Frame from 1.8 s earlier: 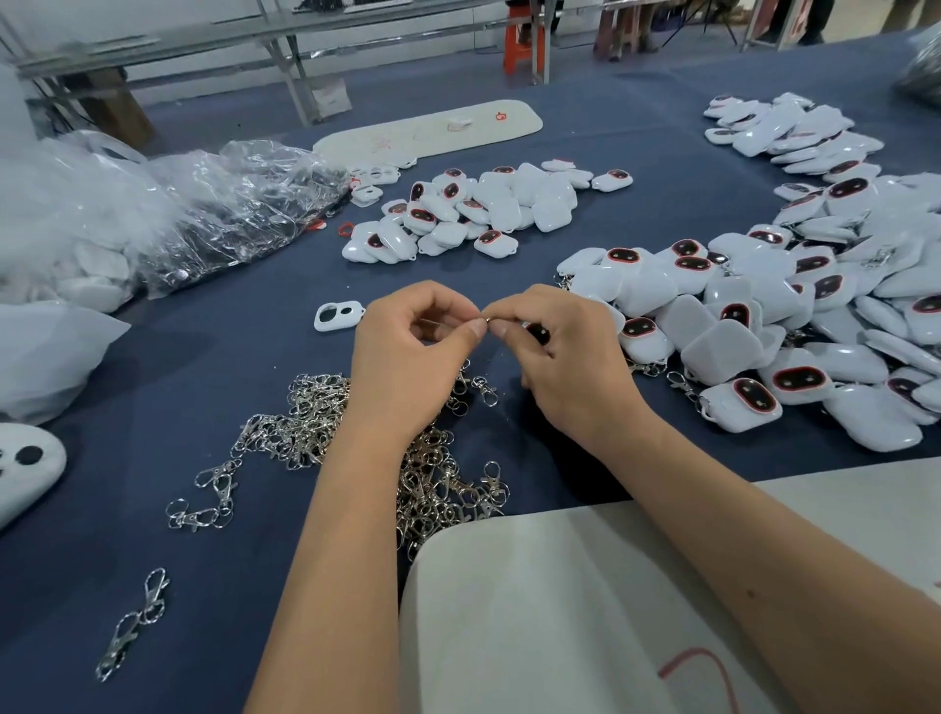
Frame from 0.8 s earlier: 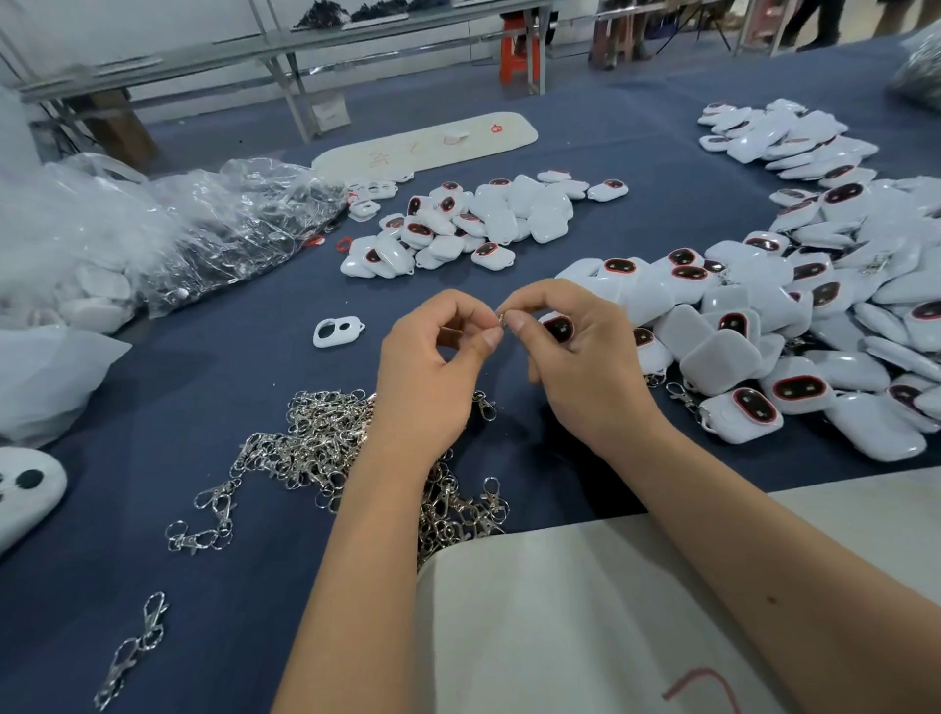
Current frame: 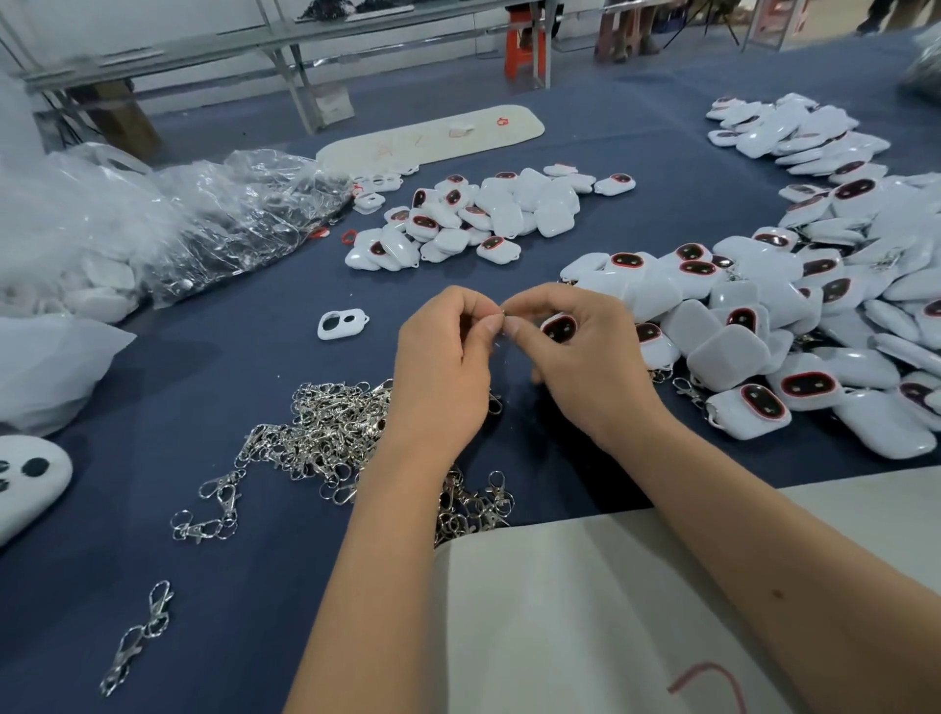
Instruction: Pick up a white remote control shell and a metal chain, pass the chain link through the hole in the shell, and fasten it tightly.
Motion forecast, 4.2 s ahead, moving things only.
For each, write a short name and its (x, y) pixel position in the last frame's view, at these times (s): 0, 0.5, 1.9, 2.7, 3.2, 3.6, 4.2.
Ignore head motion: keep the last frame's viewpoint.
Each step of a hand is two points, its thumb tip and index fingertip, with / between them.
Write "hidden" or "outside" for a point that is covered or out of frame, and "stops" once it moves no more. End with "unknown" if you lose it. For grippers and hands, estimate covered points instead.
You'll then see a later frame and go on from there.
white remote shell with red-black face: (559, 328) (555, 328) (562, 326) (566, 311) (544, 302) (546, 310) (546, 311)
metal keychain clasp: (501, 314) (501, 335) (509, 336) (512, 342) (528, 350) (527, 357) (524, 364)
left hand: (489, 318)/(501, 322) (482, 316)/(498, 319) (485, 316)/(502, 324) (493, 327)/(502, 337) (514, 342)/(518, 350) stops
right hand: (511, 319)/(501, 316) (510, 321)/(502, 328) (515, 314)/(503, 321) (554, 317)/(546, 284) (540, 291)/(534, 299) (543, 304)/(536, 308) (540, 306)/(542, 315)

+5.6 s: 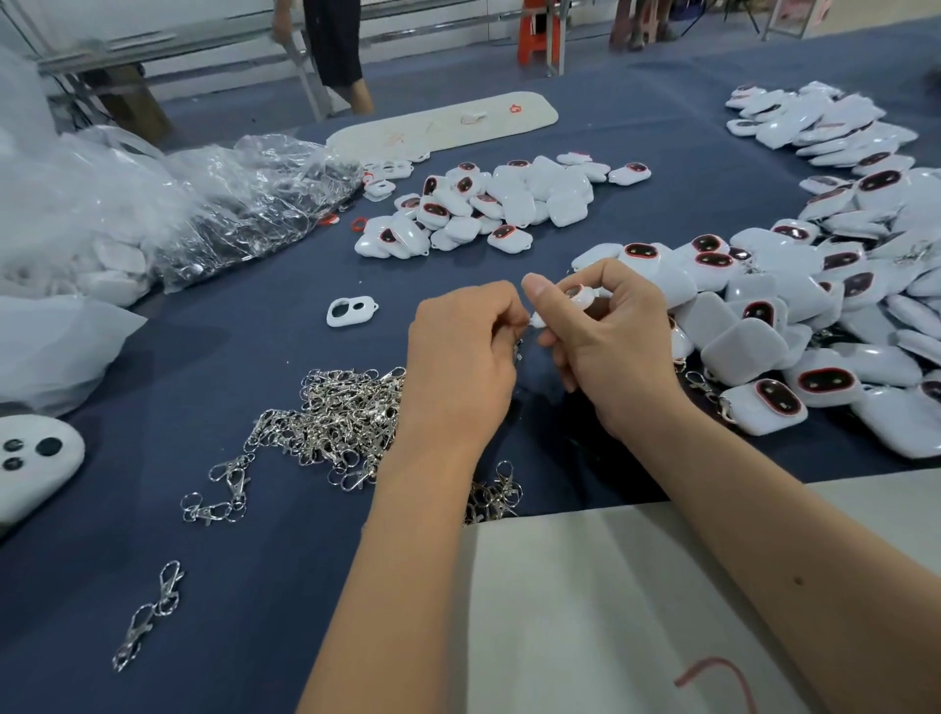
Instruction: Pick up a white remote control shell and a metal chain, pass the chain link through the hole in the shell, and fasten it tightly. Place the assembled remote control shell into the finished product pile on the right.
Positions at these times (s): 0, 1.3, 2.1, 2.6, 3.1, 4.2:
white remote shell with red-black face: (565, 302) (556, 280) (558, 272) (545, 285) (564, 290) (564, 290)
metal keychain clasp: (519, 345) (515, 299) (521, 293) (506, 308) hidden hidden
left hand: (501, 331)/(520, 331) (510, 299)/(521, 297) (512, 299)/(529, 300) (491, 309)/(500, 320) (507, 362)/(491, 349) (466, 374)/(464, 380)
right hand: (533, 272)/(560, 300) (548, 275)/(544, 267) (549, 272)/(545, 257) (534, 281)/(534, 276) (578, 278)/(603, 231) (493, 291)/(484, 260)

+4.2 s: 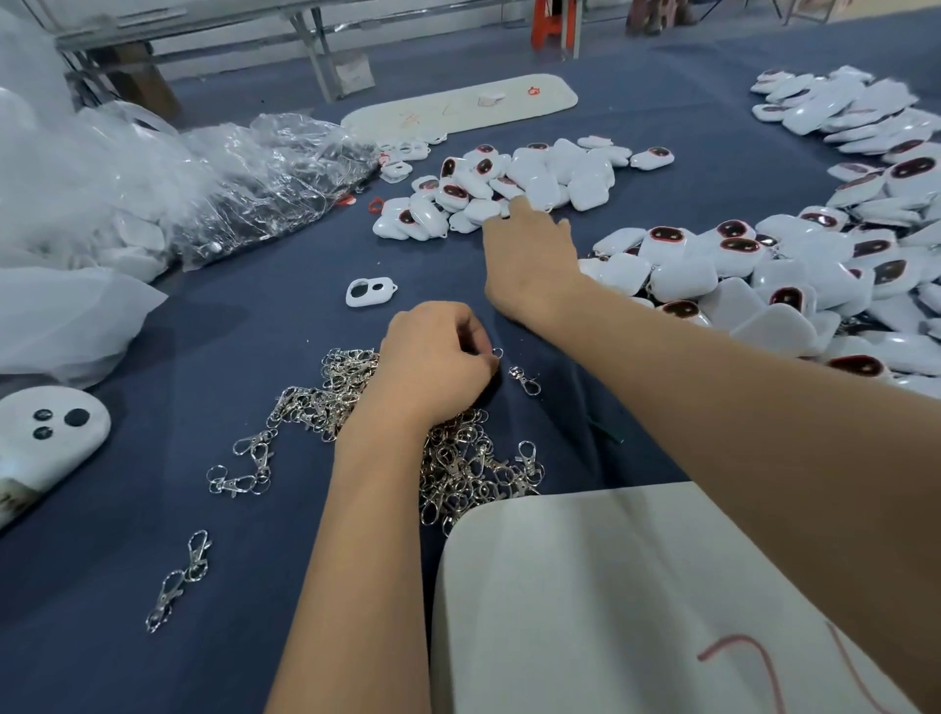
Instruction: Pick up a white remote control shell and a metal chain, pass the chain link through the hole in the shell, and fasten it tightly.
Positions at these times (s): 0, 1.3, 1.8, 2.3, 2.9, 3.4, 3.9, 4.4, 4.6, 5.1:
white remote shell with red-black face: hidden (573, 316) (598, 301) (594, 303) (599, 299) (616, 290) (618, 288) (600, 265) (613, 271) (592, 279)
metal keychain clasp: (496, 355) (521, 327) (538, 322) (537, 313) (539, 310) (552, 290) (552, 280) (536, 310) (539, 312) (557, 326)
left hand: (487, 355)/(485, 361) (529, 334)/(505, 310) (524, 302)/(529, 308) (529, 306)/(533, 311) (523, 298)/(538, 304) (539, 282)/(550, 288) (538, 276)/(543, 282) (512, 300)/(526, 312) (516, 301)/(536, 319) (527, 311)/(545, 322)
right hand: (513, 275)/(504, 243) (531, 313)/(525, 328) (545, 290)/(538, 306) (544, 300)/(533, 302) (550, 296)/(537, 298) (563, 281)/(552, 283) (561, 279)/(551, 282) (570, 250)/(566, 262) (586, 233)/(581, 278) (574, 270)/(577, 254)

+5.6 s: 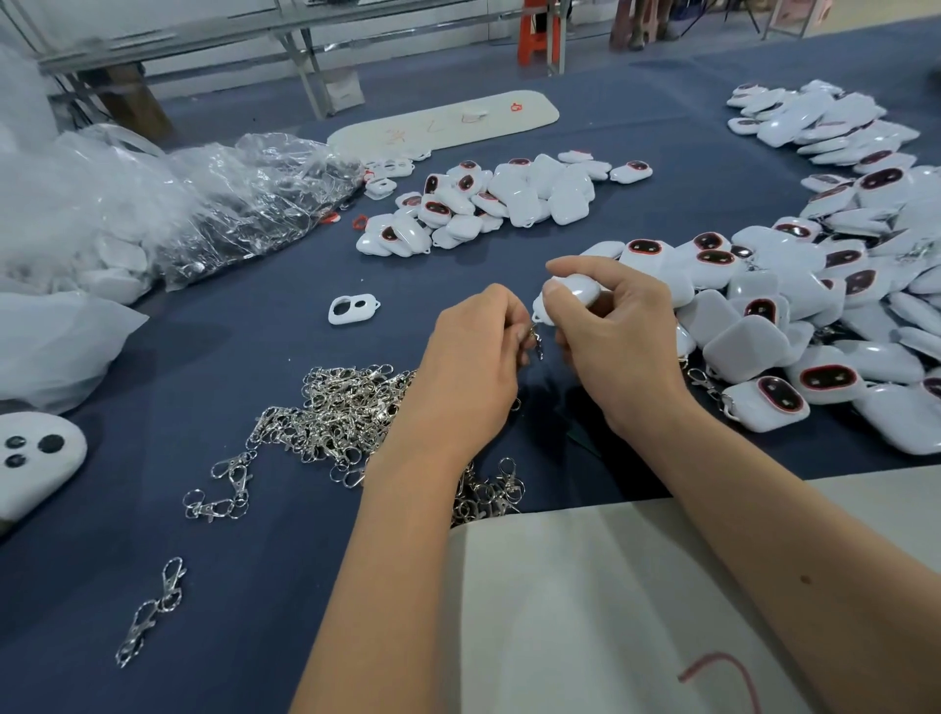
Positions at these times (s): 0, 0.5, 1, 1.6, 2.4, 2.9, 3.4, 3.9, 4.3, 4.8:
white remote shell with red-black face: (566, 297) (565, 302) (560, 292) (551, 297) (538, 287) (548, 290) (553, 279) (552, 281) (549, 276) (530, 286)
metal keychain clasp: (537, 343) (531, 346) (543, 311) (527, 329) (506, 316) (516, 323) (526, 320) (524, 310) (519, 307) (493, 304)
left hand: (504, 328)/(523, 339) (506, 323)/(520, 335) (524, 318)/(532, 297) (508, 304)/(519, 310) (499, 305)/(500, 298) (496, 331)/(513, 331) (518, 311)/(514, 305) (507, 318)/(521, 313) (506, 304)/(521, 311) (483, 299)/(491, 296)
right hand: (555, 285)/(551, 266) (550, 293)/(543, 275) (558, 266)/(559, 278) (549, 279)/(537, 279) (533, 293)/(531, 274) (535, 287)/(537, 297) (550, 268)/(546, 283) (545, 274)/(541, 298) (552, 269)/(538, 272) (531, 284)/(525, 282)

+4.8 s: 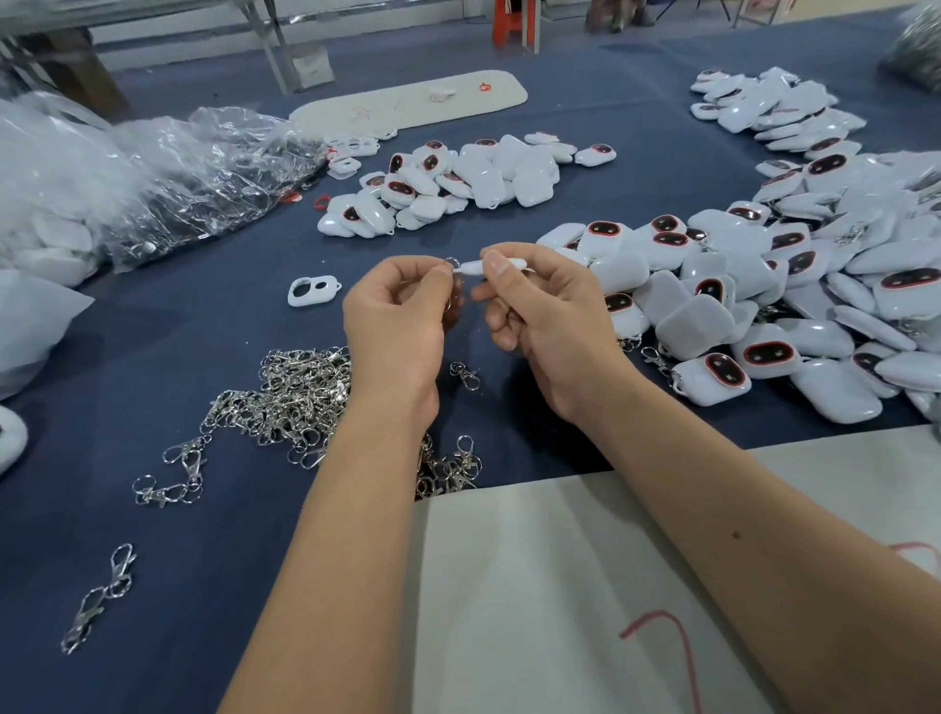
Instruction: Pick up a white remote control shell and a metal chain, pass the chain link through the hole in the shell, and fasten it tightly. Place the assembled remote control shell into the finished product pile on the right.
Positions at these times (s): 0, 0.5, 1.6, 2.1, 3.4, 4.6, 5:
white remote shell with red-black face: (490, 266) (518, 258) (562, 229) stops
metal keychain clasp: (453, 284) (481, 287) (585, 256) stops
white remote shell with red-black face: (426, 206) (426, 206) hidden (411, 278) (528, 310) stops
metal keychain clasp: (465, 375) (465, 375) hidden hidden (454, 301) (473, 318) (470, 329)
left hand: (442, 279)/(449, 276) (466, 287)/(475, 287) (410, 341)/(394, 346) (380, 313)/(380, 306) (437, 309)/(434, 300) (458, 312)/(469, 315) (454, 315)/(464, 321)
right hand: (489, 263)/(483, 262) (511, 247)/(519, 235) (406, 263)/(401, 211) (410, 278)/(404, 256) (468, 305)/(467, 310) (489, 305)/(478, 309) (481, 309)/(472, 312)

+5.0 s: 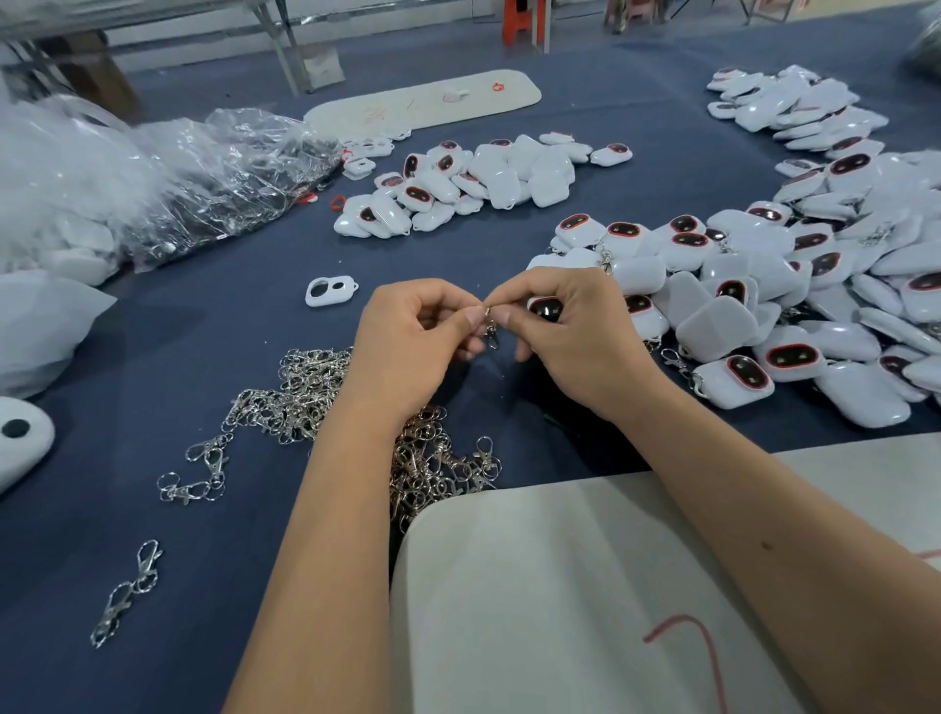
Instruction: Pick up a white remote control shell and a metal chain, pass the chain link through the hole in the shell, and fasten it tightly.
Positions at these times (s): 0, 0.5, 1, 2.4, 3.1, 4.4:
metal keychain clasp: (490, 330) (490, 326) (492, 324) (501, 310) stops
left hand: (472, 316)/(482, 321) (477, 314)/(485, 316) (474, 314)/(486, 317) (483, 307)/(491, 315) stops
right hand: (499, 309)/(491, 313) (501, 307)/(491, 311) (501, 308)/(493, 311) (516, 298)/(506, 306) stops

